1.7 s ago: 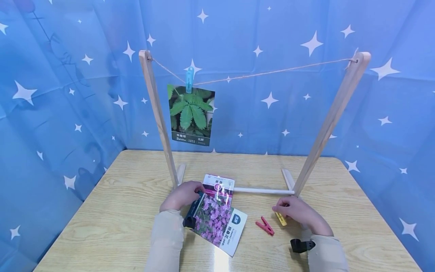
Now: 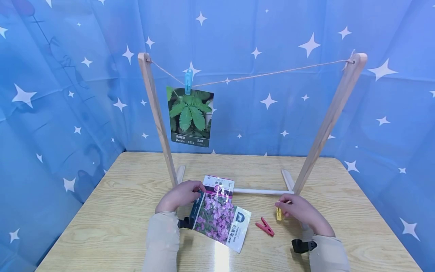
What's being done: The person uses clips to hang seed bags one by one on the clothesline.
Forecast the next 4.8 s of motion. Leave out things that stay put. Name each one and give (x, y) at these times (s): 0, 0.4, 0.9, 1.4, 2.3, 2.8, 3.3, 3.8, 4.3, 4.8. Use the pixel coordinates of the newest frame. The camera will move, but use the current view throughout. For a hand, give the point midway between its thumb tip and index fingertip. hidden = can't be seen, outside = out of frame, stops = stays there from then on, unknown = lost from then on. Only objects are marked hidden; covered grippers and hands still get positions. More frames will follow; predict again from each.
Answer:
purple flower seed packet: (220, 221) (220, 217) (222, 214) (221, 214) (223, 216) (224, 211) (225, 208) (226, 201) (228, 196) (229, 193)
yellow clothespin: (279, 213) (277, 211) (275, 207) (277, 205) (277, 200) (277, 197) (277, 193) (278, 191) stops
left hand: (208, 193) (207, 191) (209, 192) (209, 193) (212, 194) (211, 193) (211, 191) (212, 188) (211, 185) (212, 184)
right hand: (282, 206) (284, 205) (283, 201) (285, 199) (286, 195) (287, 193) (288, 191) (289, 188) stops

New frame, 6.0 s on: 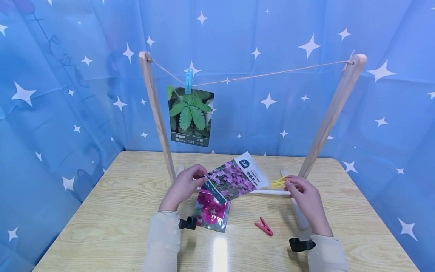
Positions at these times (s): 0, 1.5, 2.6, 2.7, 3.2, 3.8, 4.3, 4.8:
purple flower seed packet: (235, 178) (239, 164) (244, 157) (245, 156) (245, 150) (241, 140) (240, 137) (239, 134)
yellow clothespin: (279, 182) (281, 179) (283, 175) (283, 175) (282, 174) (281, 173) (284, 170) (287, 158)
left hand: (212, 178) (216, 172) (217, 167) (219, 167) (220, 164) (219, 159) (217, 156) (217, 154)
right hand: (291, 182) (292, 182) (293, 180) (293, 179) (293, 178) (294, 175) (297, 171) (299, 160)

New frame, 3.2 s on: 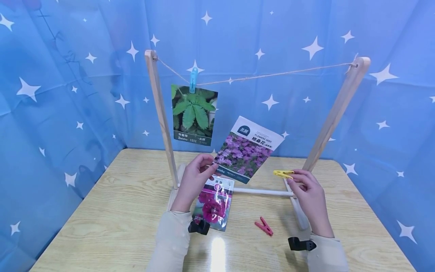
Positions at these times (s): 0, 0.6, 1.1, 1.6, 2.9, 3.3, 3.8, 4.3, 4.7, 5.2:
purple flower seed packet: (247, 150) (243, 140) (242, 136) (241, 134) (241, 125) stops
yellow clothespin: (283, 175) (282, 173) (286, 170) (289, 158) (280, 116) (273, 100) (267, 83) (265, 72) (262, 73) (254, 81)
left hand: (222, 163) (221, 158) (219, 155) (220, 153) (222, 148) stops
right hand: (294, 178) (295, 175) (298, 171) (301, 160) (292, 118) (285, 101) (279, 76) (277, 62) (272, 62) (261, 71)

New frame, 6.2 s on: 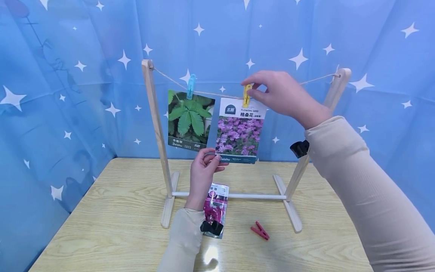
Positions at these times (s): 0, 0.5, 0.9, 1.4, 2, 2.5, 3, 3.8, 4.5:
left hand: (224, 153) (222, 153) (218, 156) (215, 157) (229, 172) (236, 185) (236, 187) (224, 182) (218, 174)
right hand: (250, 88) (257, 90) (266, 97) (277, 125) (269, 161) (263, 196) (262, 196) (256, 203) (252, 203)

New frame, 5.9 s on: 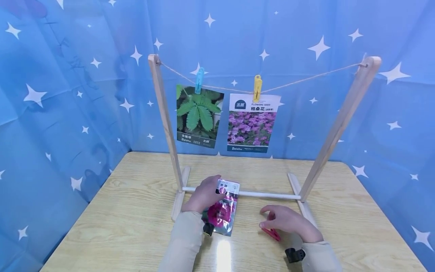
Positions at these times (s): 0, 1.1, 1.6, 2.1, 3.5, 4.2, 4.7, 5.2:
magenta flower seed packet: (222, 208) (230, 210) (232, 216) (229, 226) (234, 216) (236, 223) stops
left hand: (228, 185) (227, 191) (228, 193) (230, 203) (230, 189) (232, 196) (228, 198) (225, 201)
right hand: (264, 219) (261, 220) (262, 219) (260, 217) (273, 221) (274, 219) stops

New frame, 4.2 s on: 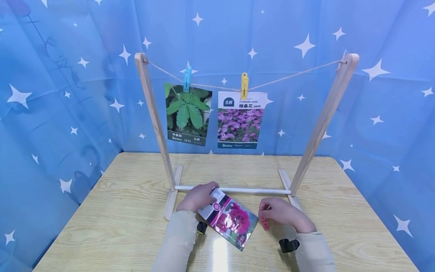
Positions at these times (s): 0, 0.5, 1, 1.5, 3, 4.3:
red clothespin: (264, 221) (266, 220) (265, 219) (266, 217) (268, 213) (267, 207)
left hand: (224, 193) (220, 195) (217, 198) (217, 200) (215, 199) (216, 196)
right hand: (265, 214) (265, 213) (268, 214) (269, 212) (272, 208) (273, 202)

